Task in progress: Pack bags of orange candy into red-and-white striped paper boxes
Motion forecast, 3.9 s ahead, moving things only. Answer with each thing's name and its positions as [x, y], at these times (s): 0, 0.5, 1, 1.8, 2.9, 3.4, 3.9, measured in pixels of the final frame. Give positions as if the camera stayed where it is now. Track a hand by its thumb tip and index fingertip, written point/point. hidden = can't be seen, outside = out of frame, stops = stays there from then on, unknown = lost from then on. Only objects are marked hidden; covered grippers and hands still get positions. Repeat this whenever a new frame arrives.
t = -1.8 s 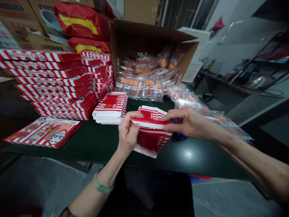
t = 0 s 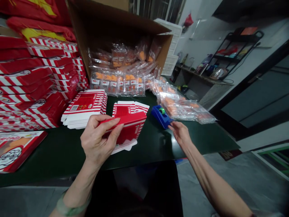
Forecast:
red-and-white striped paper box: [126, 128] [127, 129] [129, 127] [136, 133] hidden [108, 140] [96, 159]
clear bag of orange candy: hidden hidden hidden hidden [172, 98] [171, 102] [137, 142]
left hand: [120, 126]/[120, 120] [120, 124]/[117, 123] [129, 130]/[127, 128] [134, 142]/[136, 141] unknown
right hand: [174, 122]/[171, 122] [162, 128]/[164, 133] [137, 127]/[139, 133] [139, 124]/[131, 149] [153, 103]/[159, 96] [170, 100]/[172, 98] [158, 134]/[151, 127]

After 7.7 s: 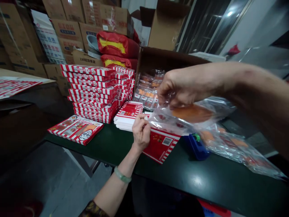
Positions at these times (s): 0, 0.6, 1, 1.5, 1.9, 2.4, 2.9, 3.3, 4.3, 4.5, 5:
red-and-white striped paper box: [160, 143] [164, 146] [161, 146] [166, 145] [166, 146] [164, 145] [165, 143] [166, 144] [168, 150] [167, 150] [166, 148]
clear bag of orange candy: [190, 114] [165, 120] [166, 126] [167, 132] [166, 132] [164, 130] [165, 129] hidden hidden hidden hidden
left hand: [146, 124]/[149, 128] [150, 121]/[147, 124] [149, 122]/[147, 123] [154, 124]/[154, 128] [155, 124]/[154, 128] [153, 124]/[147, 119] [154, 122]/[151, 122] [153, 125]/[154, 125] [165, 132]/[164, 132] [161, 132]/[164, 130] [160, 127]/[163, 129]
right hand: [171, 105]/[167, 107] [173, 115]/[173, 120] [168, 129]/[157, 128] [197, 130]/[192, 125] [187, 141]/[181, 137] [187, 138]/[194, 135] [184, 134]/[183, 134] [185, 138]/[180, 135] [186, 140]/[177, 135] [179, 143]/[177, 135] [181, 145]/[182, 139]

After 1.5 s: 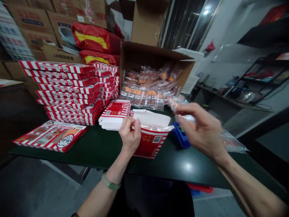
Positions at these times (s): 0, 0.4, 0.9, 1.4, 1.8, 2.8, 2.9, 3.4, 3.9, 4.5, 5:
red-and-white striped paper box: [149, 140] [150, 141] [148, 140] [149, 138] [149, 139] [151, 145] [150, 145] [149, 143] [151, 145] [151, 143] [147, 129]
left hand: [137, 121]/[138, 125] [138, 121]/[137, 125] [136, 121]/[130, 117] [136, 119]/[134, 120] [134, 122]/[136, 122] [147, 127]/[146, 128] [144, 128]/[147, 126] [142, 123]/[145, 125] [147, 140]/[147, 130] [150, 134]/[145, 127] [142, 129]/[139, 130]
right hand: [174, 122]/[169, 118] [168, 133]/[163, 130] [169, 130]/[175, 127] [166, 127]/[165, 127] [166, 131]/[162, 128] [167, 132]/[159, 129] [162, 136]/[159, 129] [163, 138]/[164, 132] [165, 138]/[164, 133] [165, 136]/[166, 128] unknown

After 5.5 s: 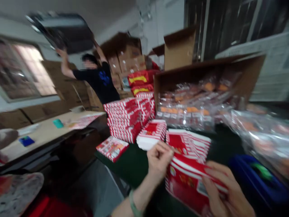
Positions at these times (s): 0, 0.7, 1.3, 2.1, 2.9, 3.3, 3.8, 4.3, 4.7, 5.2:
red-and-white striped paper box: [192, 184] [190, 186] [191, 184] [199, 189] [201, 187] [195, 180] [193, 177] [193, 178] [192, 178] [194, 181]
left hand: [172, 157]/[168, 161] [178, 161]/[175, 150] [179, 162]/[177, 160] [183, 161]/[180, 155] [182, 157]/[181, 155] [187, 165]/[190, 164] [185, 167]/[187, 164] [184, 167]/[184, 165] [184, 166]/[185, 164] [185, 175]/[183, 170]
right hand: [203, 180]/[204, 173] [190, 161]/[178, 158] [194, 167]/[181, 166] [206, 168]/[184, 159] [240, 200]/[224, 178] [215, 169]/[206, 169] outside outside outside [268, 216]/outside

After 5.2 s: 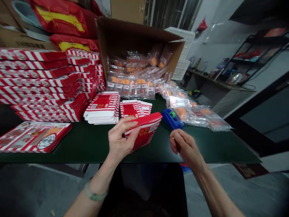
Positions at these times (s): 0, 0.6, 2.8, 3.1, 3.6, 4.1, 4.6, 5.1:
red-and-white striped paper box: [144, 131] [152, 135] [21, 136] stops
red-and-white striped paper box: [130, 110] [130, 110] [130, 113] [132, 123] [135, 110] [148, 135] [156, 121] [157, 125]
left hand: [138, 130]/[137, 127] [150, 143]/[154, 142] [136, 138]/[137, 131] [135, 148]/[136, 142] [127, 119]/[119, 107] [149, 138]/[149, 123] [152, 123]/[151, 116] [155, 120]/[153, 116]
right hand: [172, 132]/[170, 137] [157, 132]/[160, 147] [127, 107]/[129, 105] [133, 113]/[138, 110] [139, 94]/[140, 92] [149, 117]/[161, 112] [164, 123]/[163, 114] [164, 122]/[162, 120]

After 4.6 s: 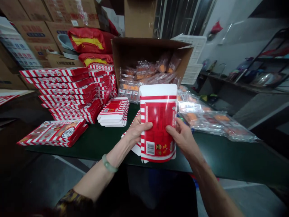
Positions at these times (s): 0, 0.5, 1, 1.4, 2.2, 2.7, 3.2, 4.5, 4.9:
red-and-white striped paper box: [158, 125] [163, 130] [160, 124] [159, 124] [153, 128] [148, 126] [146, 127] [149, 127] [149, 126]
left hand: [153, 126]/[154, 120] [160, 125]/[159, 121] [153, 133]/[153, 127] [154, 130]/[150, 116] [145, 113]/[144, 104] [136, 111]/[141, 114] [147, 111]/[144, 113] [148, 119]/[146, 115] [147, 119]/[146, 116]
right hand: [166, 127]/[166, 118] [169, 127]/[168, 125] [169, 125]/[178, 114] [167, 125]/[178, 110] [172, 119]/[174, 113] [167, 122]/[164, 119] [160, 115]/[157, 117] [189, 125]/[190, 126] [188, 122]/[188, 124]

